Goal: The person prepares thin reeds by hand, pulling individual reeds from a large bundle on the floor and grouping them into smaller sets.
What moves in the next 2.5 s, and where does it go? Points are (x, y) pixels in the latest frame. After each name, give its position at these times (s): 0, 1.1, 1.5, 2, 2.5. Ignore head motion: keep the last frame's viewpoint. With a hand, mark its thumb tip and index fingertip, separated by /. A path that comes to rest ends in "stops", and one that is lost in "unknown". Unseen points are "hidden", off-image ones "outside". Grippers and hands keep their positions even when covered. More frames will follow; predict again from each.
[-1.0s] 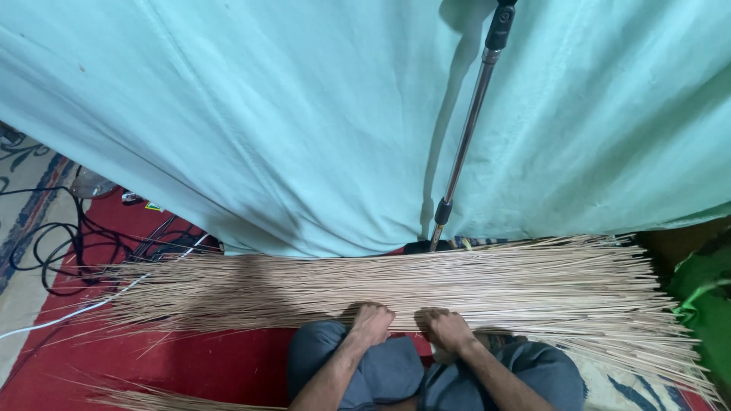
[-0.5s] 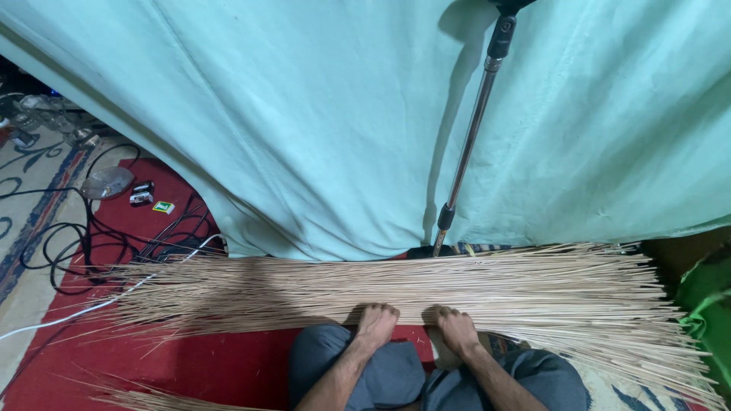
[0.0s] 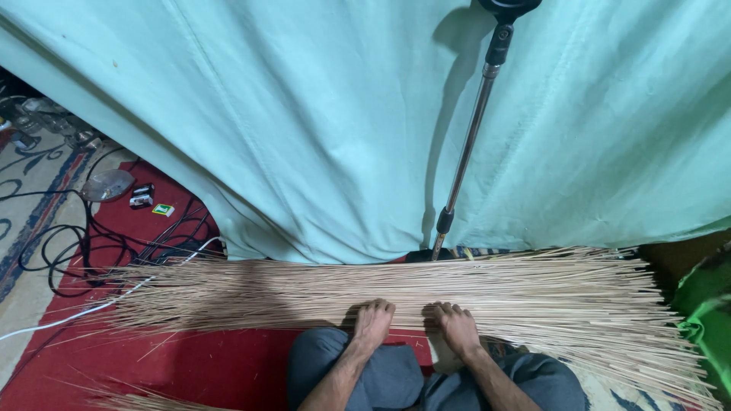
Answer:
single thin reed: hidden (434, 372) (438, 382) (443, 396) (420, 401)
left hand: (382, 320)/(390, 307) (268, 356)/(277, 348) (267, 357)/(271, 350) (300, 367)/(304, 363) (372, 389)/(377, 383)
right hand: (446, 321)/(437, 308) (500, 377)/(495, 369) (476, 399)/(471, 386) (472, 408)/(472, 394) outside/(459, 404)

